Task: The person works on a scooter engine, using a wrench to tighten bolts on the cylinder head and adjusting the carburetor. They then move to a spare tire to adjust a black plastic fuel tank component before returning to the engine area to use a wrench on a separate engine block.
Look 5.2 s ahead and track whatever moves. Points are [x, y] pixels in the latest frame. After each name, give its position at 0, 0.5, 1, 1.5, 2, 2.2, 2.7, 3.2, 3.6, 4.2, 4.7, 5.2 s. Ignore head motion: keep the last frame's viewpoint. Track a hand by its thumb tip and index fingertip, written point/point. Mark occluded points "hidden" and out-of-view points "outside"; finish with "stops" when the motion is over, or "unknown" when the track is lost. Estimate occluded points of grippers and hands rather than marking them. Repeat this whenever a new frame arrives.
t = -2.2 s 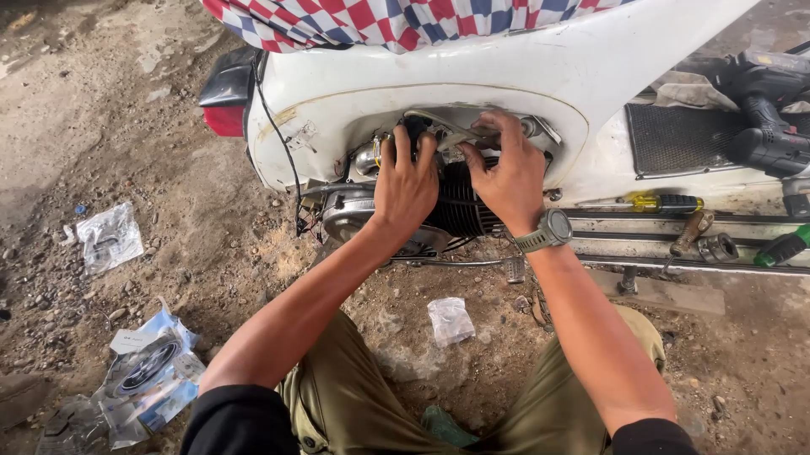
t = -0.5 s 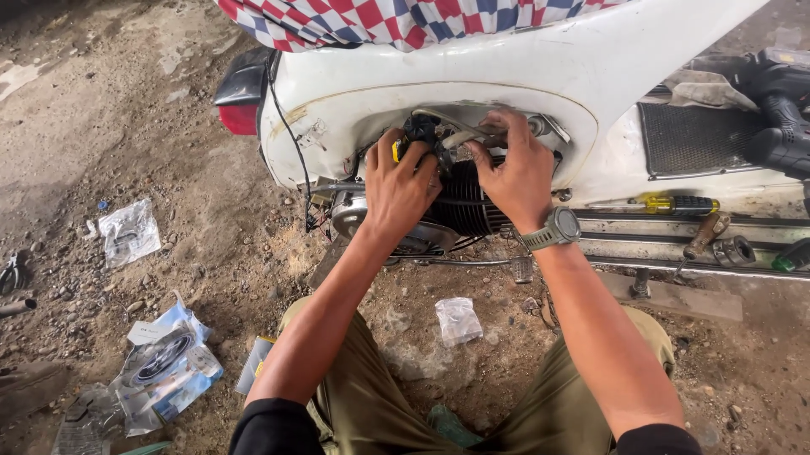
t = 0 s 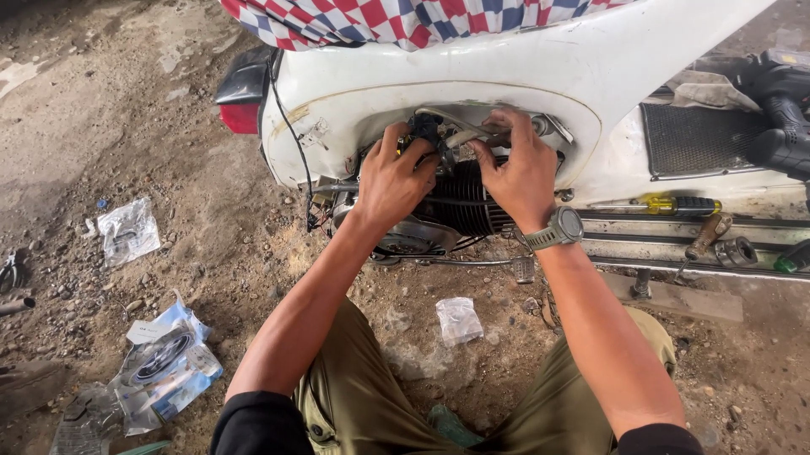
translucent beige fuel hose: [471, 134] [470, 134] [469, 135] [456, 140] [505, 137] [489, 138] [460, 126] [446, 138] [455, 139] [457, 151] [463, 152] [465, 148]
black carburetor with yellow coupling: [427, 138] [424, 138] [424, 145] [412, 146] [403, 146] [404, 142] [409, 143] [422, 141] stops
left hand: [426, 160]/[434, 159] [426, 157]/[431, 157] [396, 160]/[398, 156] [353, 131]/[367, 128] [368, 136]/[375, 154] [390, 140]/[377, 158] [412, 163]/[386, 157] [423, 173]/[396, 158] [428, 167]/[399, 149] [432, 160]/[400, 137] [430, 158]/[400, 139] [421, 154]/[394, 140]
right hand: [474, 134]/[496, 110] [469, 137]/[493, 109] [470, 140]/[486, 113] [470, 138]/[457, 135] [481, 170]/[451, 154] [470, 167]/[439, 155] [435, 158]/[418, 143] [427, 152]/[419, 144] [433, 152]/[430, 147] [463, 153]/[438, 149] [468, 153]/[446, 156] [454, 155]/[439, 154]

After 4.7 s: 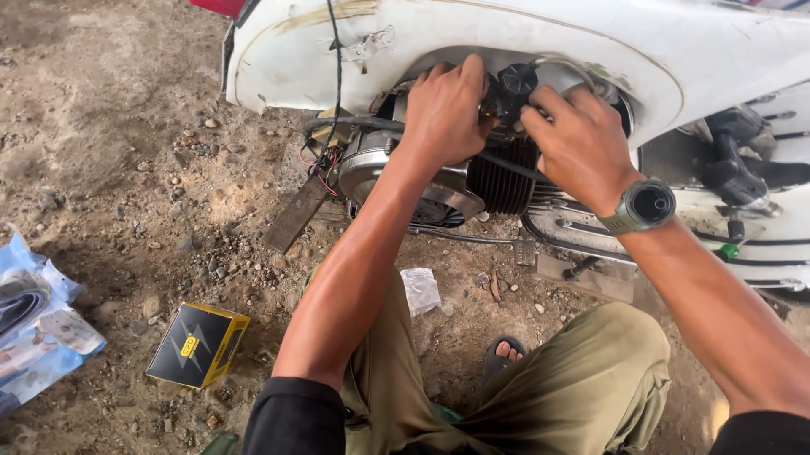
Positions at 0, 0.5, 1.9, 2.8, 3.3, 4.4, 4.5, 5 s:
translucent beige fuel hose: [532, 119] [535, 116] [531, 118] [530, 119] [579, 112] stops
black carburetor with yellow coupling: [509, 96] [509, 93] [516, 87] [516, 88] [518, 99] [530, 83] [527, 82] [538, 101]
left hand: [494, 118]/[475, 85] [489, 110]/[470, 84] [495, 99]/[492, 72] [494, 103]/[491, 67] [495, 124]/[495, 71] [567, 126]/[563, 106] [557, 122]/[560, 106] [527, 117]/[579, 62]
right hand: [561, 123]/[537, 121] [540, 121]/[530, 116] [541, 116]/[543, 112] [531, 127]/[533, 119] [557, 154]/[547, 136] [575, 211]/[574, 182] [578, 211]/[576, 184] [638, 198]/[649, 163]

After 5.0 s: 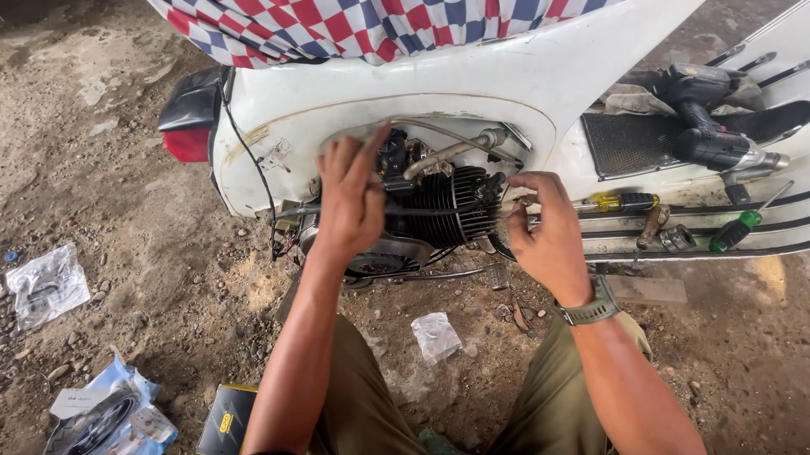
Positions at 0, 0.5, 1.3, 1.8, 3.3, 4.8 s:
left hand: [374, 177]/[390, 128] [464, 245]/[464, 237] [375, 162]/[380, 150] [377, 159]/[377, 154] [375, 166]/[377, 161] [376, 163]/[371, 167]
right hand: [524, 207]/[510, 176] [475, 262]/[469, 237] [437, 202]/[430, 191] [389, 170]/[387, 165] [382, 175]/[396, 160] [394, 166]/[389, 154]

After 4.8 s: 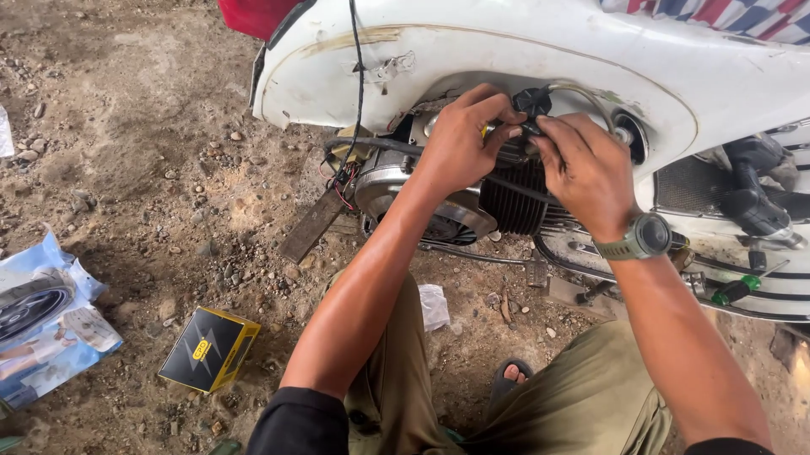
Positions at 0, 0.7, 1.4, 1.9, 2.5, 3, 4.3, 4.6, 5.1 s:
translucent beige fuel hose: [605, 141] [605, 141] [605, 141] [605, 141] [582, 150] [588, 143] stops
black carburetor with yellow coupling: [530, 115] [528, 114] [542, 128] [534, 124] [529, 122] stops
left hand: [520, 122]/[514, 125] [506, 126]/[508, 128] [507, 121]/[501, 106] [531, 164]/[534, 91] [545, 154]/[523, 92] [539, 161]/[531, 105] [531, 166]/[539, 135] [532, 159]/[538, 138] [509, 160]/[535, 141]
right hand: [537, 133]/[539, 118] [540, 128]/[536, 135] [674, 205]/[669, 196] [642, 198]/[642, 174] [581, 150]/[589, 143] [587, 141]/[590, 134] [542, 161]/[547, 158] [550, 157]/[556, 156] [548, 153]/[553, 157]

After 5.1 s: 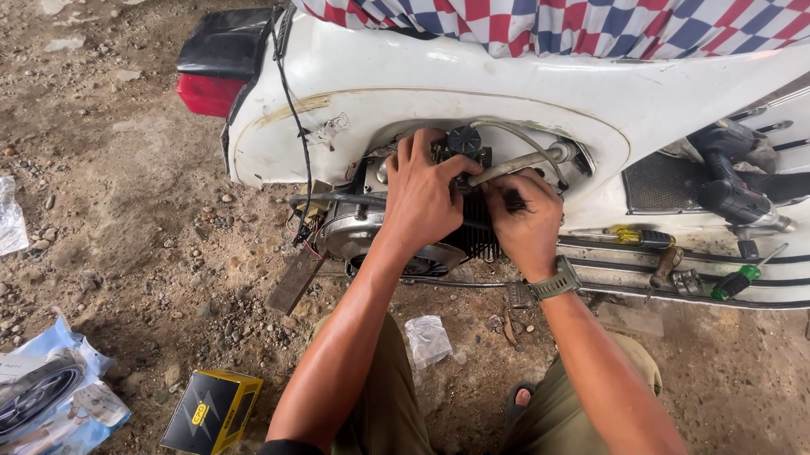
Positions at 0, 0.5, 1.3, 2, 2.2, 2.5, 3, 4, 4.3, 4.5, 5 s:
translucent beige fuel hose: [511, 166] [509, 165] [509, 168] [507, 162] [507, 164] [508, 166] [513, 163] [503, 181] [501, 165] [509, 163] [509, 157]
left hand: [451, 192]/[471, 172] [449, 200]/[480, 163] [481, 180]/[477, 167] [484, 185]/[476, 166] [477, 186]/[475, 166] [458, 185]/[477, 165] [435, 190]/[476, 164] [442, 202]/[454, 160] [460, 189]/[463, 170] [470, 199]/[462, 172] [469, 192]/[467, 166]
right hand: [485, 181]/[488, 185] [487, 181]/[492, 175] [533, 162]/[523, 162] [487, 186]/[498, 173] [480, 185]/[488, 176] [482, 179]/[486, 175] [495, 184]/[487, 183] [521, 177]/[521, 178] [510, 154]/[512, 167] [511, 156]/[507, 164] [500, 148]/[497, 166]

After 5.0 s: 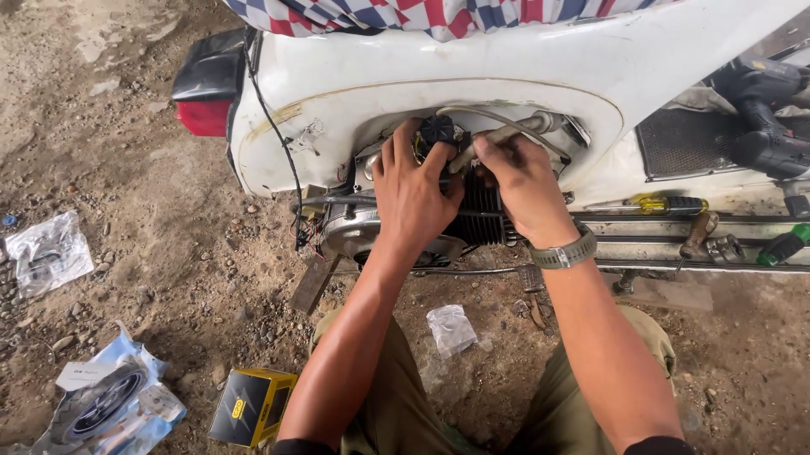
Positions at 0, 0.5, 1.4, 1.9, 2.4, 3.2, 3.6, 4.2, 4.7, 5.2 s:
left hand: [455, 179]/[447, 154] [400, 188]/[390, 137] [368, 184]/[372, 135] [340, 150]/[342, 134] [360, 182]/[389, 179] [329, 212]/[381, 192] [443, 259]/[536, 238] [465, 254]/[496, 261] [413, 239]/[447, 242] [407, 239]/[442, 244]
right hand: [474, 131]/[478, 150] [519, 190]/[506, 175] [514, 183]/[511, 177] [644, 205]/[641, 189] [726, 205]/[718, 193] outside/[773, 218] [495, 321]/[475, 254] [528, 282]/[527, 247] [619, 251]/[616, 223] [774, 240]/[730, 219]

